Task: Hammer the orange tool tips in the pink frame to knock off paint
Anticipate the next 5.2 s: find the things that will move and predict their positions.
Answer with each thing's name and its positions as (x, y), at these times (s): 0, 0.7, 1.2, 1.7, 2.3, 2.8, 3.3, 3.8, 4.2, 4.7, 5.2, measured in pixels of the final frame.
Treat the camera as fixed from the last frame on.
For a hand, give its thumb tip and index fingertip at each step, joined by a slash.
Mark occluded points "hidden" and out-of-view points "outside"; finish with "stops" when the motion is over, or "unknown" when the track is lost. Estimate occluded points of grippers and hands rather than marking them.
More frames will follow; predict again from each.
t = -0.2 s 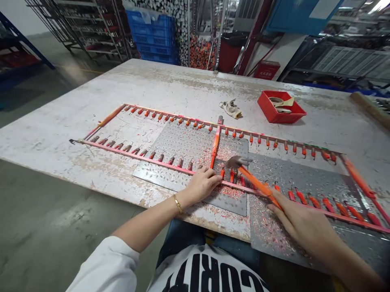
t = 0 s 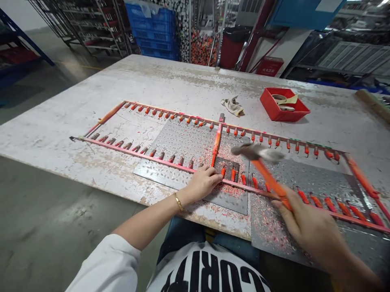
claw hammer with orange handle: (266, 173) (253, 176) (255, 174) (258, 169) (268, 165) (259, 166) (253, 171) (244, 177) (259, 173) (255, 178) (252, 180)
right hand: (276, 204)/(272, 189) (274, 201)/(267, 180) (278, 201)/(269, 179) (282, 197)/(275, 174) (279, 196)/(278, 173) (275, 195)/(270, 173) (270, 198)/(265, 177) (270, 197)/(258, 178) (273, 202)/(270, 183) (272, 205)/(268, 189) (274, 206)/(268, 190)

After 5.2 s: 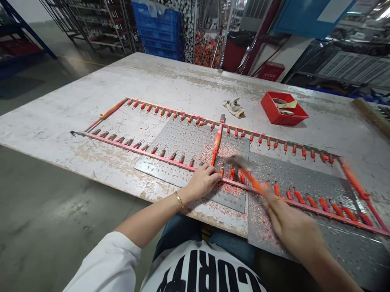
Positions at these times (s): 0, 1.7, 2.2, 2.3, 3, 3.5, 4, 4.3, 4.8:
claw hammer with orange handle: (250, 178) hidden (246, 179) (262, 175) (243, 187) stops

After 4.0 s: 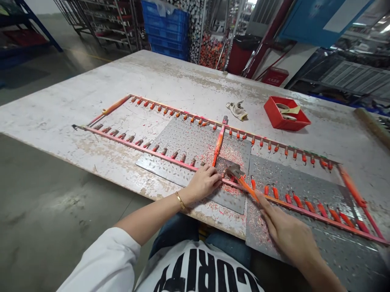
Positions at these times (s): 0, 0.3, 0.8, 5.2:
left hand: (222, 181)/(221, 180) (222, 181)/(221, 179) (222, 182)/(222, 179) (219, 172)/(215, 178)
right hand: (266, 212)/(258, 193) (263, 205)/(257, 189) (264, 212)/(259, 192) (268, 205)/(258, 185)

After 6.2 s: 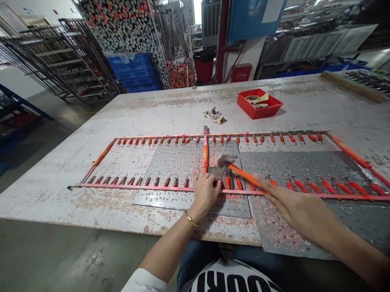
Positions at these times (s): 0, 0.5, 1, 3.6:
claw hammer with orange handle: (242, 173) (241, 167) (243, 165) (241, 179)

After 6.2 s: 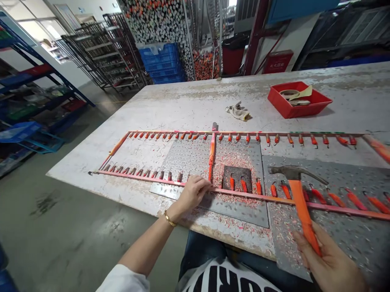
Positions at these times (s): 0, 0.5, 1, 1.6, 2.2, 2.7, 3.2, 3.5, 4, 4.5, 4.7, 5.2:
claw hammer with orange handle: hidden (263, 195) (263, 189) (264, 179) (287, 171) (278, 173) (268, 173) (261, 182) (266, 180) (276, 180) (259, 196) (258, 198)
left hand: (212, 186)/(213, 189) (231, 193)/(231, 190) (235, 193)/(235, 192) stops

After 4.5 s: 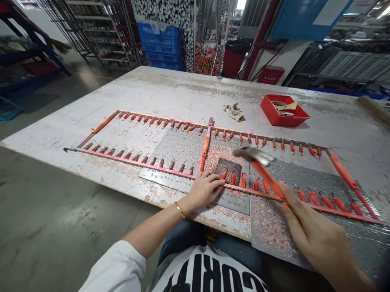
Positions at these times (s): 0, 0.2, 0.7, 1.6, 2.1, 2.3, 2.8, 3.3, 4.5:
claw hammer with orange handle: (263, 173) (245, 187) (244, 189) (242, 188) (243, 188) (252, 183) (258, 179) (260, 174) (242, 184)
right hand: (282, 208)/(282, 187) (271, 211)/(263, 193) (270, 212)/(262, 193) (269, 211)/(263, 194) (268, 211)/(260, 191) (274, 210)/(269, 190) (278, 211)/(277, 190) (275, 207)/(276, 187) (263, 203)/(254, 185)

